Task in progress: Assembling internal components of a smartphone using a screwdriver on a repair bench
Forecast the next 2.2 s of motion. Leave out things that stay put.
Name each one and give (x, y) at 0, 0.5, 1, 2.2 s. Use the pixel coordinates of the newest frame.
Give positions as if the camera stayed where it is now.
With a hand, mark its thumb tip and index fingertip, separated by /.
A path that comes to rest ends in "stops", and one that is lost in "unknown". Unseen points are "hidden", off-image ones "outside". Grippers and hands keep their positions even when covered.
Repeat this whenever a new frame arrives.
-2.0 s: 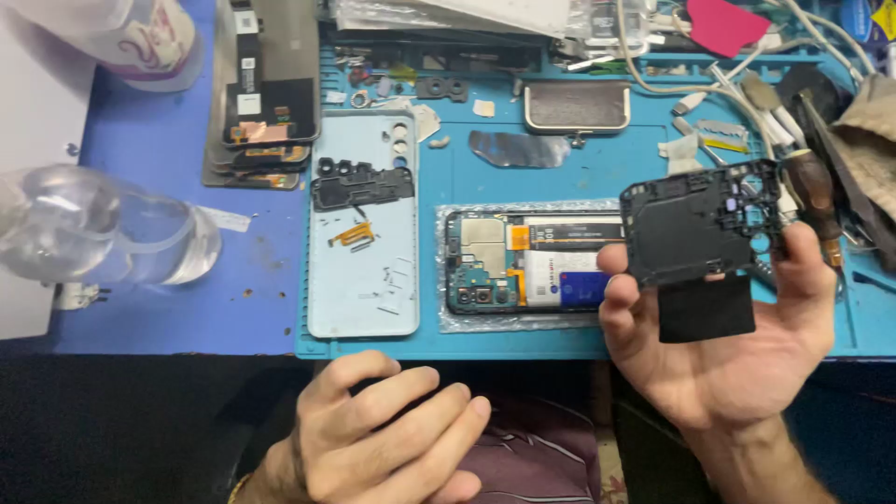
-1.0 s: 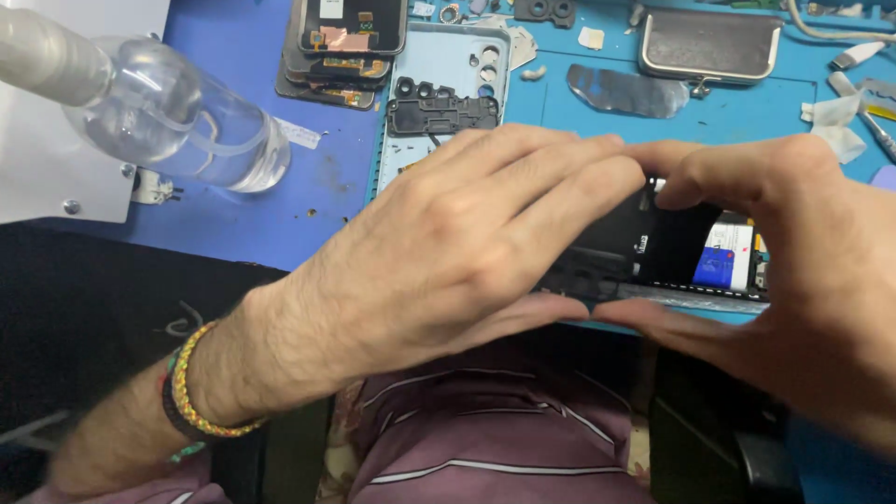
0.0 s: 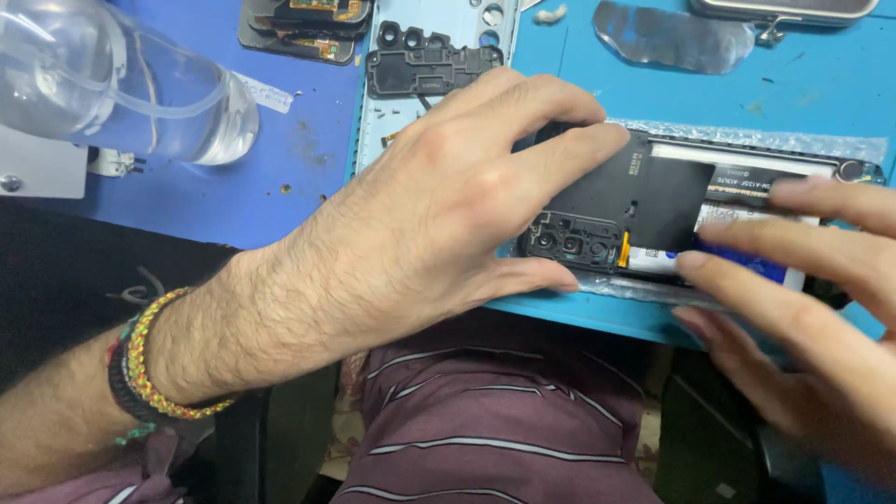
left hand: (570, 310)/(617, 143) (555, 313)/(599, 158) (584, 312)/(589, 159) (544, 307)/(582, 141)
right hand: (699, 314)/(694, 254) (644, 320)/(611, 273) (639, 310)/(601, 270) (700, 309)/(600, 268)

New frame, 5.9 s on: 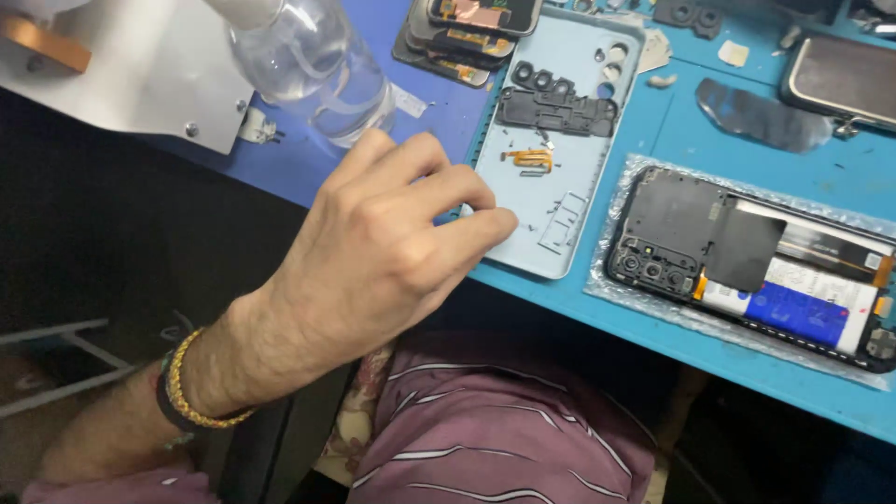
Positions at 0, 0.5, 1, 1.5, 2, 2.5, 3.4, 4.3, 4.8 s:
dark precision screwdriver: hidden hidden outside (862, 279) (823, 277) (794, 262) hidden (796, 277) (795, 286)
left hand: (479, 199)/(490, 225) (512, 202)/(485, 268) (715, 258)/(685, 263) (695, 243)/(678, 252) (673, 224)/(659, 245) (618, 213)/(640, 245) (685, 323)/(698, 150) (667, 209)/(663, 185) (648, 180)/(654, 185)

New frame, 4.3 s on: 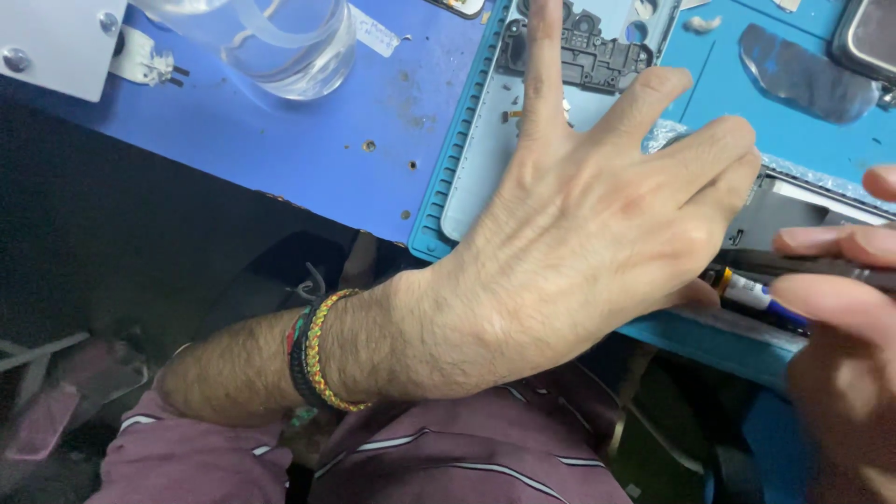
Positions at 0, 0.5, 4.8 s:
left hand: (701, 195)/(705, 167) (687, 159)/(696, 167) (756, 190)/(765, 263)
right hand: (817, 275)/(788, 275) (821, 307)/(780, 304) unknown

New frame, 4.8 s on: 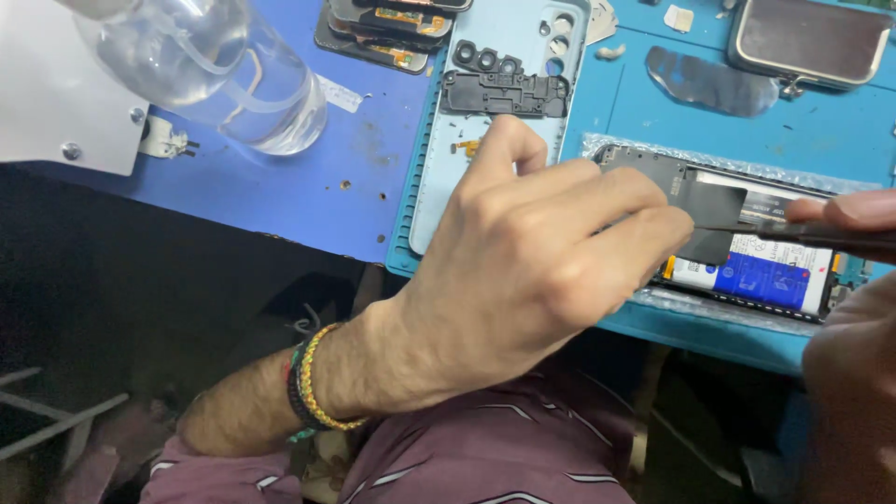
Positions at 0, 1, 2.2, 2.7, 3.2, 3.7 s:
dark precision screwdriver: hidden (789, 244) (760, 254) (746, 250) (755, 258) (758, 257)
left hand: (623, 181)/(642, 238) (630, 208)/(644, 238) (646, 279)/(651, 158) (646, 246)/(637, 155) (638, 237)/(627, 161) (658, 270)/(626, 156)

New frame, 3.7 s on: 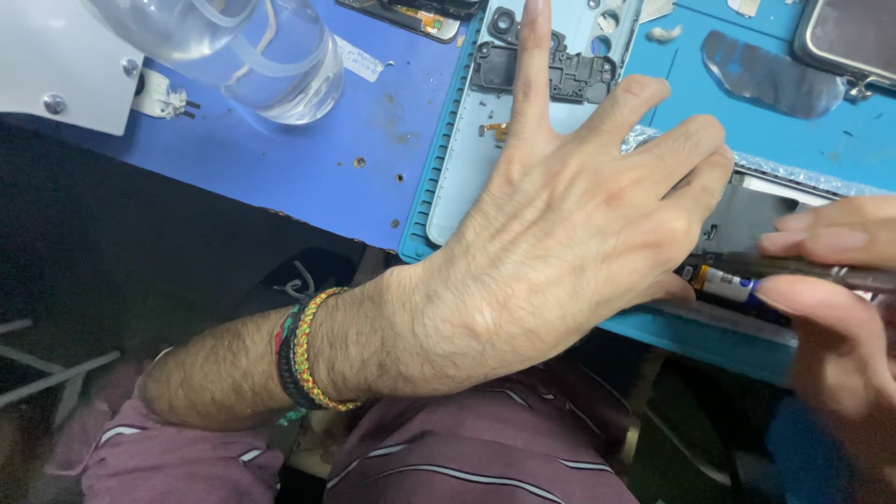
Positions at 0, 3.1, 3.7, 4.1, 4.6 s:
dark precision screwdriver: (809, 272) (865, 234) (860, 269) (841, 307) (827, 311)
left hand: (698, 278)/(687, 153) (749, 187)/(708, 225) (688, 198)/(700, 275) (675, 231)/(672, 308) (667, 235)/(661, 304)
right hand: (819, 263)/(808, 253) outside/(868, 214) outside outside/(858, 325) (845, 334)/(804, 340)

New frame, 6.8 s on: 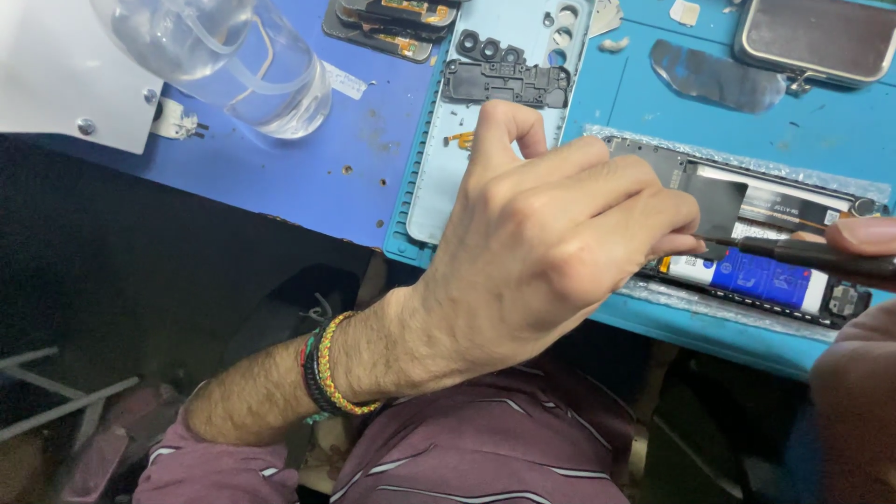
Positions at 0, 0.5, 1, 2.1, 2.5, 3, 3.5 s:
dark precision screwdriver: hidden (798, 285) (789, 272) (775, 287) (770, 293) (773, 285) (773, 292)
left hand: (707, 207)/(660, 230) (689, 226)/(661, 256) (642, 218)/(621, 272) (655, 284)/(674, 150) (660, 280)/(670, 153) stops

